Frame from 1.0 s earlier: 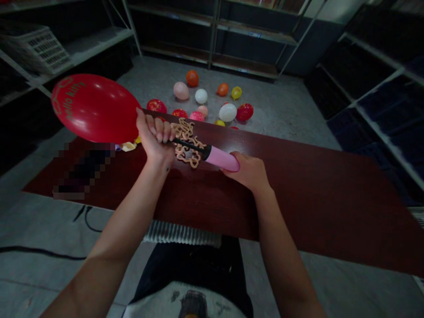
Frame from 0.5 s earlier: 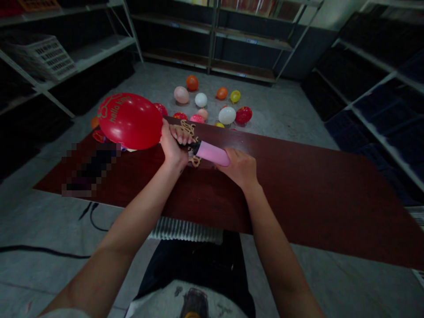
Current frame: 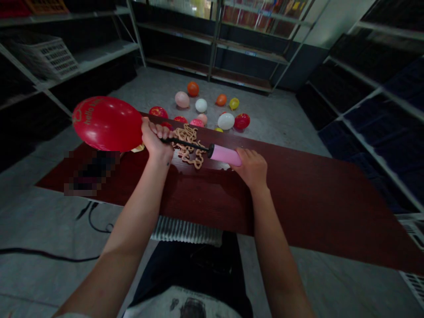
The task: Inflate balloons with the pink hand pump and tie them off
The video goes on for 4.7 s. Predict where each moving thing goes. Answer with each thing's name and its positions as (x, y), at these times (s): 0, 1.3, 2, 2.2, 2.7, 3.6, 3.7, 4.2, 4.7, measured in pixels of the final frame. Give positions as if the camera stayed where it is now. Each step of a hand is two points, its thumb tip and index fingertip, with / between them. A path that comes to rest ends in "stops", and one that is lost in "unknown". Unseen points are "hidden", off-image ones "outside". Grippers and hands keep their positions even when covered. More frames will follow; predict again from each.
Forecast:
red Hello Kitty balloon: (108, 124) (135, 127) (101, 130) (109, 129) (139, 127) (88, 122) (89, 122) (124, 117) (125, 122)
pink hand pump: (219, 154) (210, 155) (223, 155) (224, 154) (212, 158) (226, 153) (226, 153) (216, 155) (208, 154)
left hand: (145, 117)/(153, 133) (168, 121)/(175, 140) (134, 114)/(150, 132) (140, 116)/(155, 135) (174, 124)/(184, 142) (132, 115)/(149, 132) (131, 114)/(148, 131) (165, 120)/(176, 139) (167, 123)/(175, 139)
right hand: (231, 160)/(236, 151) (219, 163)/(225, 154) (232, 163)/(238, 154) (231, 162)/(237, 154) (218, 169)/(225, 162) (235, 160)/(238, 151) (236, 161)/(239, 152) (225, 165)/(229, 159) (217, 162)/(222, 157)

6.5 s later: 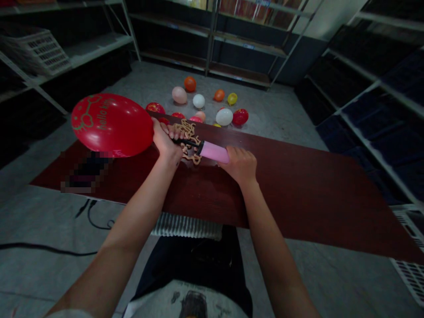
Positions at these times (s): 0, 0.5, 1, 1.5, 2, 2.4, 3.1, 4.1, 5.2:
red Hello Kitty balloon: (113, 125) (68, 108) (121, 99) (96, 107) (30, 34) (62, 3) (109, 59) (106, 61) (86, 66)
pink hand pump: (210, 151) (223, 149) (213, 153) (208, 153) (225, 146) (211, 108) (220, 114) (221, 110) (238, 106)
left hand: (151, 113)/(165, 134) (126, 104)/(143, 127) (171, 115)/(178, 136) (150, 112)/(157, 130) (136, 70)/(148, 98) (153, 46)/(167, 78) (158, 54)/(169, 85) (171, 63)/(180, 91) (141, 62)/(152, 81)
right hand: (221, 157)/(227, 152) (232, 155)/(238, 150) (220, 164)/(226, 157) (212, 160)/(222, 157) (227, 156)/(234, 152) (223, 123)/(231, 115) (228, 130)/(232, 118) (233, 121)/(237, 113) (248, 115)/(252, 104)

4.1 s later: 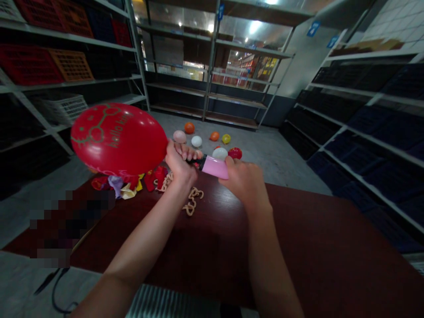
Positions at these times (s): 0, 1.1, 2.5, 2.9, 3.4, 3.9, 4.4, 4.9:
red Hello Kitty balloon: (119, 140) (103, 144) (71, 143) (95, 134) (58, 131) (59, 138) (98, 137) (104, 143)
pink hand pump: (212, 166) (226, 163) (231, 162) (213, 166) (215, 164) (234, 162) (209, 165) (214, 165)
left hand: (170, 134)/(176, 154) (147, 134)/(153, 149) (129, 127)/(141, 147) (158, 132)/(176, 155) (141, 125)/(154, 148) (129, 124)/(142, 146) (153, 129)/(173, 153) (154, 133)/(161, 151)
right hand: (224, 174)/(227, 167) (236, 169)/(238, 160) (237, 167)/(241, 159) (221, 172)/(225, 165) (223, 170)/(224, 159) (237, 167)/(241, 159) (216, 172)/(220, 165) (221, 170)/(223, 165)

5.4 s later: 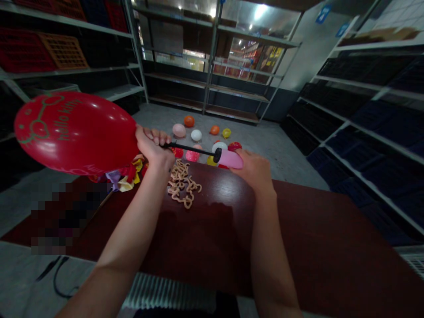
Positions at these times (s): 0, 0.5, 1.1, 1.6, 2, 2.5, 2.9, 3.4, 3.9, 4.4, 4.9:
red Hello Kitty balloon: (77, 133) (110, 133) (72, 129) (65, 121) (99, 127) (74, 127) (53, 122) (92, 121) (100, 131) (74, 132) (119, 136)
pink hand pump: (227, 158) (208, 161) (220, 161) (220, 157) (203, 159) (212, 158) (223, 159) (207, 159) (201, 160) (221, 161) (207, 159)
left hand: (140, 125)/(149, 140) (165, 127)/(174, 148) (140, 124)/(146, 138) (134, 116)/(147, 139) (159, 121)/(168, 146) (140, 122)/(149, 139) (125, 113)/(137, 137) (160, 124)/(172, 145) (154, 127)/(161, 143) (139, 127)/(145, 140) (170, 130)/(174, 149)
right hand: (231, 164)/(233, 155) (212, 169)/(216, 157) (222, 171)/(226, 159) (222, 164)/(226, 155) (208, 169)/(213, 152) (217, 166)/(220, 157) (226, 164)/(229, 156) (212, 168)/(217, 157) (207, 167)/(211, 159) (224, 169)/(227, 159) (217, 168)/(218, 155)

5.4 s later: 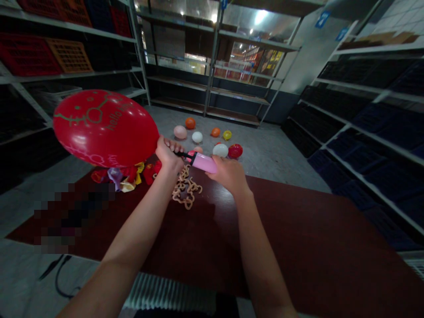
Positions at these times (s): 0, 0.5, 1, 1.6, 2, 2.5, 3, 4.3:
red Hello Kitty balloon: (106, 128) (76, 129) (96, 130) (97, 136) (76, 135) (101, 131) (117, 113) (120, 124)
pink hand pump: (201, 162) (224, 163) (218, 160) (209, 159) (228, 158) (216, 161) (202, 164) (206, 164)
left hand: (164, 134)/(166, 146) (144, 127)/(148, 141) (162, 130)/(169, 148) (153, 130)/(158, 143) (140, 125)/(147, 140) (160, 130)/(169, 147) (166, 121)/(167, 142) (172, 130)/(176, 147)
right hand: (210, 170)/(211, 160) (226, 173)/(230, 161) (225, 167)/(228, 157) (218, 164)/(219, 158) (232, 164)/(237, 155) (222, 169)/(228, 160) (204, 176)/(211, 164) (208, 177)/(215, 165)

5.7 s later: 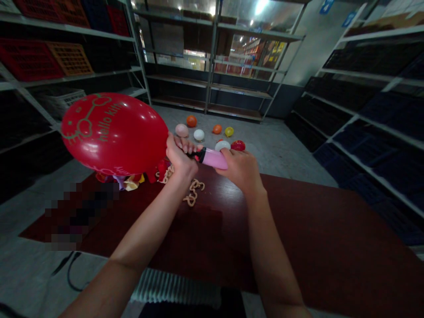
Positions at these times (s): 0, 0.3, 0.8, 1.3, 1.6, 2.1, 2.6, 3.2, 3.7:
red Hello Kitty balloon: (115, 134) (89, 109) (67, 123) (100, 133) (112, 132) (69, 125) (68, 114) (105, 121) (69, 126)
pink hand pump: (212, 158) (210, 156) (229, 158) (220, 157) (210, 159) (215, 156) (227, 160) (208, 158) (218, 156)
left hand: (170, 128)/(179, 147) (162, 118)/(172, 142) (142, 120)/(153, 138) (154, 122)/(166, 143) (171, 127)/(179, 146) (145, 124)/(153, 139) (143, 120)/(154, 138) (167, 123)/(175, 144) (139, 121)/(147, 138)
right hand: (217, 164)/(219, 153) (213, 165)/(218, 153) (230, 165)/(233, 156) (227, 164)/(230, 156) (215, 166)/(220, 160) (220, 161)/(225, 155) (226, 170)/(231, 158) (210, 169)/(218, 158) (220, 164)/(226, 154)

